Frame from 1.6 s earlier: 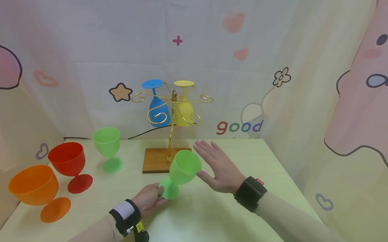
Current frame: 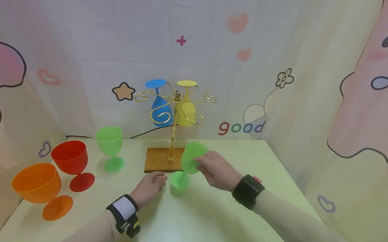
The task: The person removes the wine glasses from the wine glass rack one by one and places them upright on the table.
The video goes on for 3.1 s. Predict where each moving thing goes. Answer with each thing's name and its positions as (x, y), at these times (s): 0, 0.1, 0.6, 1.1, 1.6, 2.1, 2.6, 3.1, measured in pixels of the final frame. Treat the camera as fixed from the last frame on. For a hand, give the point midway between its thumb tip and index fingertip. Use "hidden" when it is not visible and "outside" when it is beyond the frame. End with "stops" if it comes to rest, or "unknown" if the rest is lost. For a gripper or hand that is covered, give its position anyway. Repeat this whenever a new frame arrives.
green plastic wine glass: (190, 164) (197, 160) (229, 150) (247, 149) (255, 151) (254, 153) stops
left hand: (170, 171) (166, 164) (153, 131) (171, 123) (171, 121) stops
right hand: (198, 163) (204, 159) (230, 147) (246, 145) (254, 146) (254, 147) (253, 148) (250, 144)

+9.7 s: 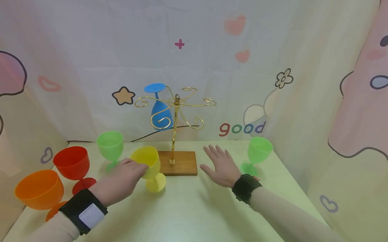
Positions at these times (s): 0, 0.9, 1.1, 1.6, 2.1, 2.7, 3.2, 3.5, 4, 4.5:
yellow plastic wine glass: (149, 167) (102, 173) stops
left hand: (146, 174) (109, 180) (108, 180) (109, 178) (132, 161) (159, 172) stops

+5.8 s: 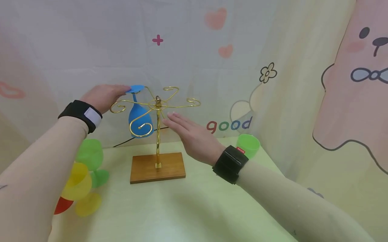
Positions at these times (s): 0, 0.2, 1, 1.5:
left hand: (133, 95) (135, 90) (145, 89) unknown

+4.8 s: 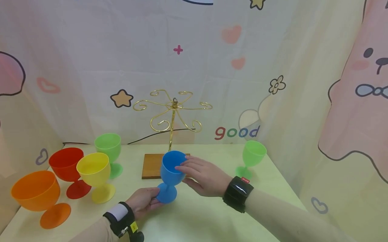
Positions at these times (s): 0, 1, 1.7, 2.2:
blue plastic wine glass: (172, 175) (198, 158) (218, 157) hidden
left hand: (165, 184) (164, 167) (158, 169) unknown
right hand: (183, 173) (205, 159) (221, 156) unknown

